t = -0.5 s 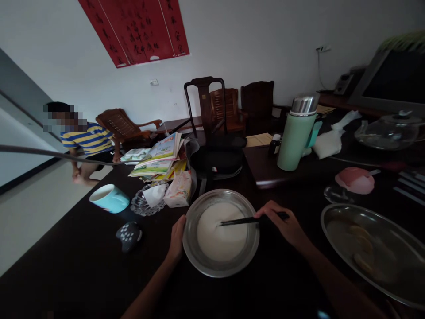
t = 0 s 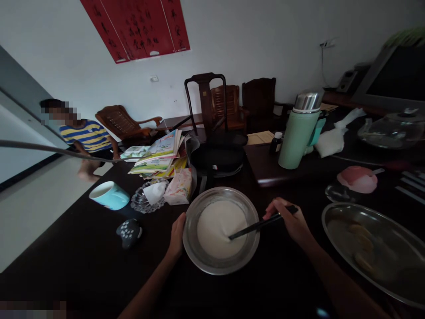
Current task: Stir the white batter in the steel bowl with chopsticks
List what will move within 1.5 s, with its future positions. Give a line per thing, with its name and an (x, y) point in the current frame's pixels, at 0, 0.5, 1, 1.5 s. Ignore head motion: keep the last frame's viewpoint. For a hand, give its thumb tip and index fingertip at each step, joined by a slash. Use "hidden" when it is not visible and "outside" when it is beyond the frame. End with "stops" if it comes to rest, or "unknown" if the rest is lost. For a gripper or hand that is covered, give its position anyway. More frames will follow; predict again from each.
pair of black chopsticks: (262, 224) (250, 223) (259, 217) (256, 227)
right hand: (269, 201)/(264, 215) (264, 208)/(258, 217) (269, 202)/(262, 213) (267, 202)/(262, 213)

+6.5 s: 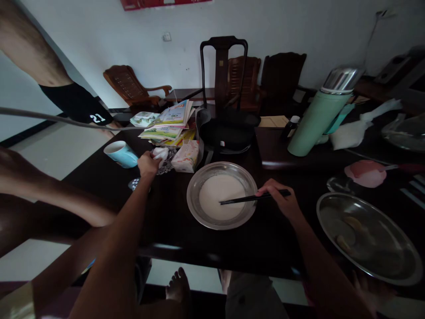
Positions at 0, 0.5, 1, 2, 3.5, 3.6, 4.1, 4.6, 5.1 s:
pair of black chopsticks: (254, 198) (246, 197) (253, 189) (255, 199) (245, 199) (249, 192) (256, 198) (246, 196) (259, 195)
left hand: (161, 159)/(156, 159) (164, 160)/(163, 160) (182, 160)/(181, 165) (191, 178)/(194, 190) stops
right hand: (266, 185)/(258, 193) (259, 191)/(251, 195) (264, 187)/(256, 190) (266, 186)/(257, 195) (261, 190)/(252, 195) (262, 188)/(253, 193) (267, 184)/(257, 189) (261, 188)/(253, 193) (269, 182)/(260, 188)

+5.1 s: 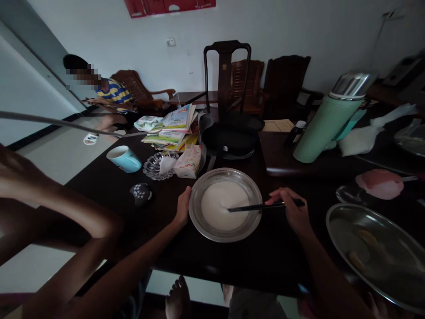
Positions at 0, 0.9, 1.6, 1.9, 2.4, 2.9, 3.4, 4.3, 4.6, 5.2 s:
pair of black chopsticks: (264, 206) (252, 206) (255, 209) (259, 210) (256, 200) (262, 207) (255, 202) (261, 208) (264, 203) (261, 200)

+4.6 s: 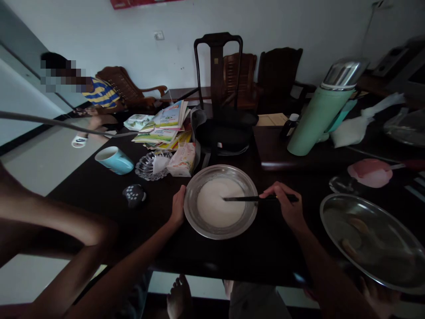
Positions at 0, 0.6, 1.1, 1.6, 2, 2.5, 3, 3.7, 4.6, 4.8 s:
pair of black chopsticks: (259, 198) (256, 195) (255, 206) (256, 197) (257, 196) (250, 205) (257, 196) (257, 197) (250, 198) (258, 201)
right hand: (270, 187)/(259, 195) (268, 187)/(259, 196) (268, 188)/(260, 198) (266, 189)/(258, 196) (268, 188)/(258, 195) (265, 191)/(256, 198) (269, 186)/(261, 195) (268, 187)/(259, 195) (261, 195)/(252, 199) (267, 189)/(256, 197)

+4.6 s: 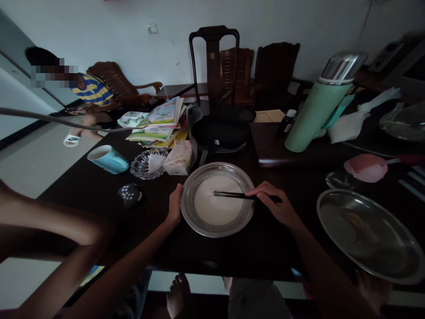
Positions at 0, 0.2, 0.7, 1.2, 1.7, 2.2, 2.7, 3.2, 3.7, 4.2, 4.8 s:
pair of black chopsticks: (247, 196) (255, 199) (246, 200) (258, 196) (248, 204) (255, 195) (252, 205) (250, 196) (249, 205) (255, 194) (248, 197)
left hand: (184, 183)/(186, 195) (184, 183)/(186, 195) (184, 183)/(185, 196) (184, 182)/(185, 196) (184, 182)/(185, 196) (184, 183)/(185, 196) (185, 183)/(185, 196) (184, 183)/(185, 196) (184, 183)/(185, 196) (184, 183)/(185, 196) (191, 179)/(191, 181)
right hand: (259, 192)/(249, 197) (264, 187)/(254, 195) (260, 193)/(251, 198) (267, 186)/(257, 195) (261, 191)/(253, 199) (265, 188)/(255, 196) (262, 191)/(253, 200) (262, 191)/(253, 198) (262, 191)/(252, 199) (267, 187)/(256, 194) (263, 184)/(255, 193)

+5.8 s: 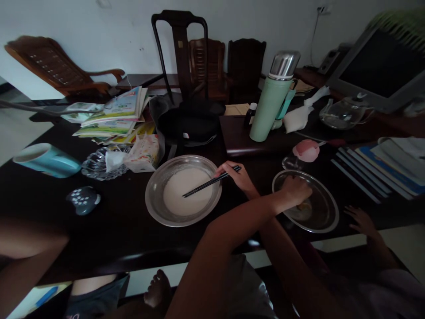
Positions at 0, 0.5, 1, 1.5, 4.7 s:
pair of black chopsticks: (212, 182) (209, 186) (215, 185) (211, 191) (215, 187)
yellow-orange fruit slice: (326, 209) (345, 219) (354, 249) (364, 283) hidden
left hand: (304, 192)/(303, 195) (334, 217)/(334, 215) unknown
right hand: (335, 209)/(322, 212) (220, 167)/(215, 179) (223, 169)/(216, 180) (222, 172)/(215, 183) (226, 169)/(220, 181)

